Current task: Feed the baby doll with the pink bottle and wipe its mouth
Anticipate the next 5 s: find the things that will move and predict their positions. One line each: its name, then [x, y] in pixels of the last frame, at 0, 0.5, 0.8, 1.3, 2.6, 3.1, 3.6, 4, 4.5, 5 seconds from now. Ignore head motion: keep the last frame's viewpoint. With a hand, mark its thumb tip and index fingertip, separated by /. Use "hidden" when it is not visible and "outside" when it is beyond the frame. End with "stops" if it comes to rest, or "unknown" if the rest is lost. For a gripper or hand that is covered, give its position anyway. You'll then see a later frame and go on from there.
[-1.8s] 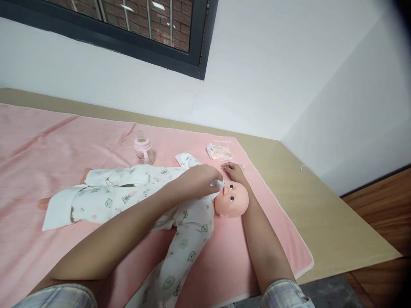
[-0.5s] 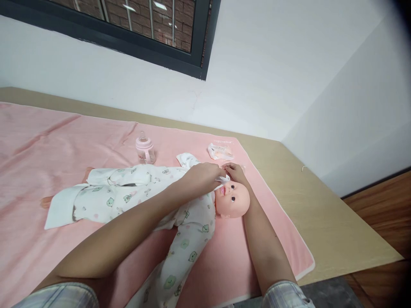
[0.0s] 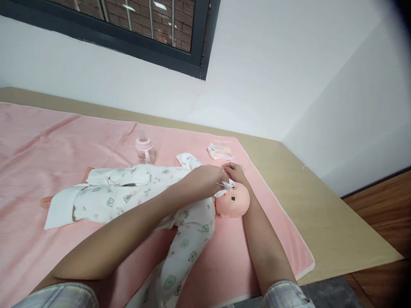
white wipe: [225, 187] [226, 185] [225, 183] [216, 168] [230, 154] [225, 145] [221, 149] stops
pink baby bottle: [145, 150] [145, 150] [145, 150] [145, 150] [145, 150] [145, 150] [145, 150] [144, 149] [144, 148] [164, 132]
left hand: [219, 186]/[222, 192] [220, 185]/[223, 190] [219, 183]/[221, 189] [214, 169]/[216, 174] [174, 141]/[176, 138] [141, 130]/[141, 129] [138, 135]/[137, 125] [140, 155]/[145, 136] [143, 152]/[146, 141] [166, 138]/[168, 121]
right hand: [224, 167]/[223, 167] [225, 167]/[223, 167] [225, 168]/[223, 167] [225, 166]/[223, 166] [236, 153]/[233, 152] [228, 150]/[229, 144] [246, 156]/[241, 153] [239, 165]/[244, 160] [236, 168]/[245, 162] unknown

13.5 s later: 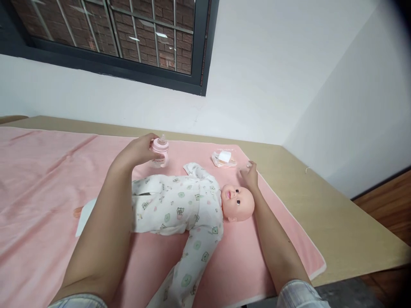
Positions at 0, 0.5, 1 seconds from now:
pink baby bottle: [160, 151] [155, 157] [156, 161]
left hand: [161, 156]/[160, 143] [157, 162]/[156, 150] [157, 166]/[156, 155]

